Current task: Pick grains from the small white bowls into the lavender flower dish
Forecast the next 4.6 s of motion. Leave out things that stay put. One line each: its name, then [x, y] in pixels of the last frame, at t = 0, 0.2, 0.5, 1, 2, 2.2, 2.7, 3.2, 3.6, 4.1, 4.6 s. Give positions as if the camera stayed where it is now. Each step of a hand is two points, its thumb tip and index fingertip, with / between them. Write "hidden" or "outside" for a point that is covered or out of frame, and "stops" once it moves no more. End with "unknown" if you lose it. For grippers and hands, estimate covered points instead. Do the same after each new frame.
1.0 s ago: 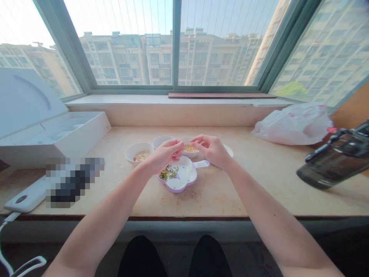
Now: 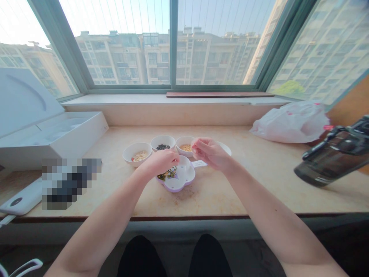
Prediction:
pinch of green mung beans: hidden hidden hidden hidden [182, 148] [182, 150] [188, 144] stops
left hand: [179, 164]/[175, 168] [178, 164]/[174, 165] [178, 164]/[173, 166] [179, 157]/[178, 162] [186, 145]/[180, 153] [189, 147]/[183, 154] [183, 152]/[180, 158] [173, 163]/[170, 168] [171, 164]/[171, 168] [168, 166]/[171, 171] [172, 168]/[174, 173]
right hand: [193, 142]/[194, 151] [194, 145]/[197, 156] [193, 145]/[197, 157] [199, 138]/[198, 148] [186, 147]/[185, 145] [182, 153]/[181, 150] [185, 145]/[185, 149] [191, 140]/[192, 151] stops

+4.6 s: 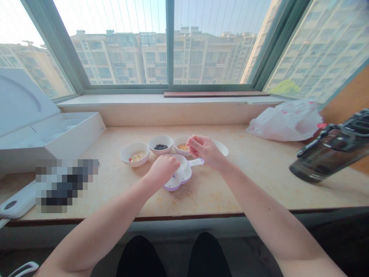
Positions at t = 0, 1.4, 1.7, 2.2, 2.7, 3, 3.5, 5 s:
pinch of green mung beans: [187, 144] [203, 134] [206, 145] hidden hidden hidden hidden hidden
left hand: [171, 168]/[172, 172] [180, 152]/[177, 151] [181, 149]/[175, 148] [184, 151]/[178, 149] [184, 151]/[180, 155] [175, 162]/[173, 166] [176, 166]/[173, 169] [187, 149]/[180, 155]
right hand: [188, 140]/[190, 150] [201, 134]/[202, 138] [206, 144]/[204, 147] [180, 153]/[179, 150] [181, 152]/[180, 153] [186, 148]/[185, 154] [190, 150]/[187, 153] [179, 153]/[179, 152]

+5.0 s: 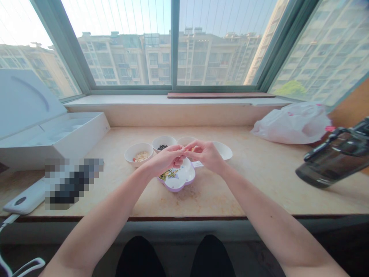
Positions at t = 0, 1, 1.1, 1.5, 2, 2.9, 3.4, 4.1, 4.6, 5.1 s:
pinch of green mung beans: [185, 151] [188, 154] [189, 153] [189, 153] [208, 140] hidden hidden hidden hidden hidden
pinch of green mung beans: hidden hidden hidden hidden [183, 150] [184, 150] [190, 145] [199, 139] [207, 143] hidden
left hand: [191, 151]/[184, 156] [179, 167]/[180, 171] [179, 168]/[180, 172] [181, 164]/[179, 169] [186, 148]/[182, 159] [190, 149]/[183, 156] [180, 165]/[178, 170] [179, 168]/[177, 172] [185, 152]/[179, 159] [191, 151]/[184, 157]
right hand: [183, 154]/[183, 153] [190, 154]/[194, 165] [192, 152]/[194, 163] [192, 151]/[194, 162] [210, 140]/[210, 145] [184, 152]/[183, 153] [192, 144]/[190, 150] [199, 138]/[199, 143] [209, 143]/[208, 144] [183, 155]/[183, 153]

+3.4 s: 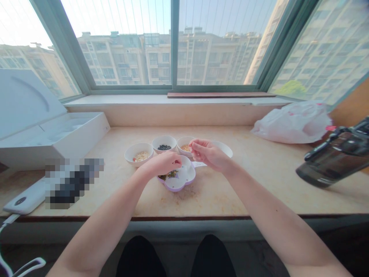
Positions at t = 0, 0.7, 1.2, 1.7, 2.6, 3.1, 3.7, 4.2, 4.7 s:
pinch of green mung beans: [190, 145] [199, 138] [207, 142] hidden hidden hidden hidden hidden hidden
pinch of green mung beans: hidden hidden [182, 150] [183, 152] [190, 145] [193, 141] [217, 125] [209, 146] hidden
left hand: [180, 165]/[178, 170] [179, 168]/[177, 172] [184, 151]/[179, 158] [191, 151]/[184, 157] unknown
right hand: [192, 144]/[190, 149] [199, 137]/[199, 143] [209, 143]/[208, 143] [183, 155]/[183, 152] [189, 145]/[191, 150] [193, 140]/[193, 145] [219, 122]/[214, 132] [210, 147]/[211, 150] [197, 140]/[196, 143]

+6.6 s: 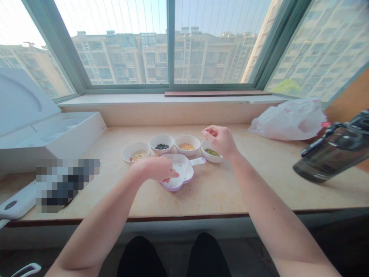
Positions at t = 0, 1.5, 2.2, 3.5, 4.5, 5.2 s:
right hand: [204, 133]/[202, 136] [196, 142]/[197, 144] [192, 144]/[193, 147] [186, 147]/[187, 149] [203, 130]/[200, 138] [211, 143]/[210, 146]

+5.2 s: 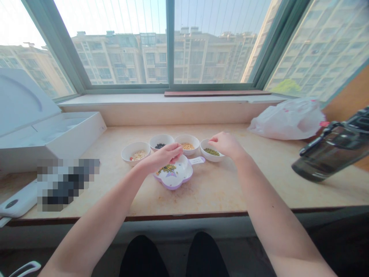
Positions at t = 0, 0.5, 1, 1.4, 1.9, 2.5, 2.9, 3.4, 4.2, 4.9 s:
pinch of green mung beans: [182, 148] [182, 148] [185, 143] [187, 145] [188, 145] [199, 131] [212, 139] hidden hidden hidden
pinch of green mung beans: hidden hidden hidden hidden hidden [181, 149] [179, 144] [181, 148] [187, 144] [205, 140]
left hand: [185, 149]/[177, 158] [187, 147]/[180, 154] [184, 152]/[180, 158] [178, 175]/[179, 176] [177, 174]/[175, 177] [184, 149]/[177, 158] [183, 143]/[176, 153] [187, 144]/[179, 152] [178, 163]/[175, 169] [175, 173]/[175, 175]
right hand: [210, 143]/[209, 145] [180, 151]/[180, 148] [183, 145]/[184, 147] [189, 144]/[187, 150] [189, 144]/[188, 150] [199, 130]/[201, 133] [211, 138]/[211, 142] [179, 153]/[179, 150] [188, 145]/[186, 149] [205, 142]/[204, 143]

